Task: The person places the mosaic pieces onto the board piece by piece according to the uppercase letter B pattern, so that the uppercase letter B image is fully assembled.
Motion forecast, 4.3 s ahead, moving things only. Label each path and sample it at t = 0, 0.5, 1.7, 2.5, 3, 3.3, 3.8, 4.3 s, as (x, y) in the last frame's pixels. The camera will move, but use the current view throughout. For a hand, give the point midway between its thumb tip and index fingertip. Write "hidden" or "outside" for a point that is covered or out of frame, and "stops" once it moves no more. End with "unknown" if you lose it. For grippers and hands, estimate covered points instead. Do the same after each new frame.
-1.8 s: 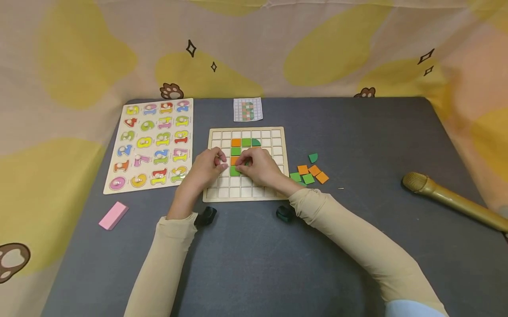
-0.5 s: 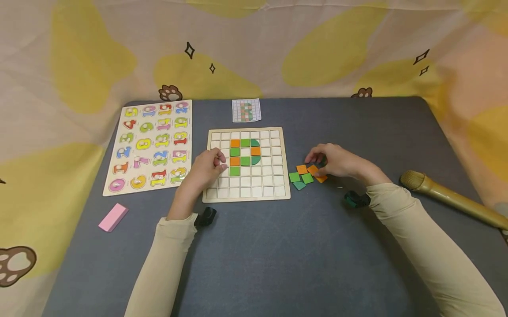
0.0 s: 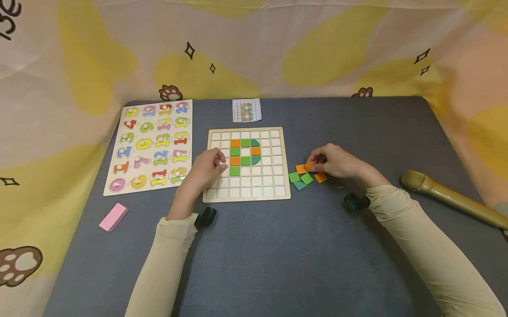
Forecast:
orange square tile: (310, 166) (285, 162) (246, 170) stops
dark green quarter-circle tile: (320, 159) (320, 159) (320, 159) (330, 160) (324, 160) (316, 154) (283, 158) (259, 166)
right hand: (306, 168) (282, 161) (254, 168) (319, 165) (316, 164) (305, 158) (282, 158) (257, 166)

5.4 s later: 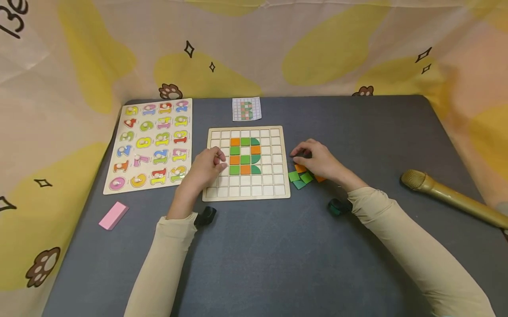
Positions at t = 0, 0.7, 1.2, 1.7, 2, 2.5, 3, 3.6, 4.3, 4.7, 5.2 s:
light green square tile: (294, 176) (294, 176) (293, 176) (293, 175) (292, 165) (261, 175) (256, 180) stops
orange square tile: (300, 167) (300, 167) (300, 167) (300, 167) (300, 167) (300, 167) (300, 167) (300, 167) (304, 173) (285, 166) (250, 181)
right hand: (289, 158) (290, 177) (289, 177) (290, 175) (287, 166) (260, 173) (254, 178) (284, 176) (300, 172) (280, 165) (246, 179)

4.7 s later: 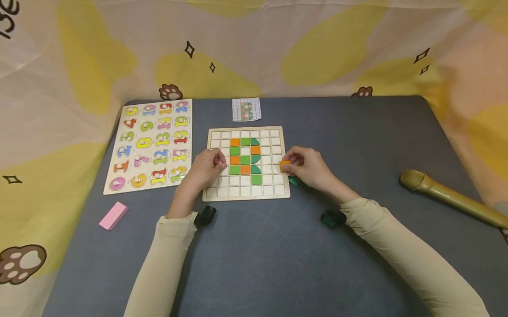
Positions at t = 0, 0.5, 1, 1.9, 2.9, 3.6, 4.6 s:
orange square tile: (285, 166) (250, 180) (237, 180) stops
light green square tile: (311, 182) (311, 182) (311, 182) (311, 182) (311, 182) (311, 182) (289, 179)
right hand: (280, 165) (246, 179) (235, 179) (231, 179) (265, 173) (313, 179) (291, 178)

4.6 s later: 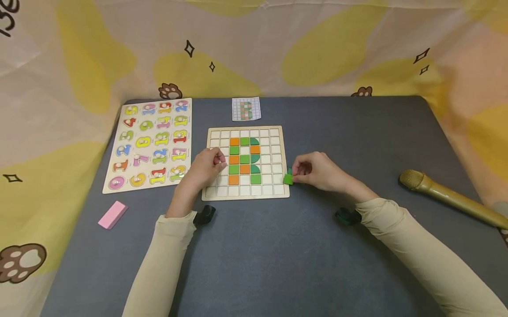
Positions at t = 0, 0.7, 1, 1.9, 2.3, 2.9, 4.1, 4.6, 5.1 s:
light green square tile: (288, 179) (241, 186) (233, 189) stops
orange square tile: hidden (313, 178) (313, 178) hidden hidden (308, 170) (244, 187) stops
right hand: (290, 178) (241, 184) (232, 187) (272, 176) (292, 175) (301, 173) (242, 186) (261, 177) (288, 173)

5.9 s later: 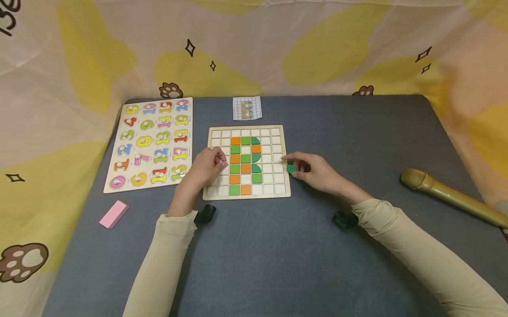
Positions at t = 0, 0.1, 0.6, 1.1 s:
dark green quarter-circle tile: (291, 168) (290, 167) (273, 175) (257, 187)
right hand: (285, 168) (283, 169) (265, 178) (254, 186)

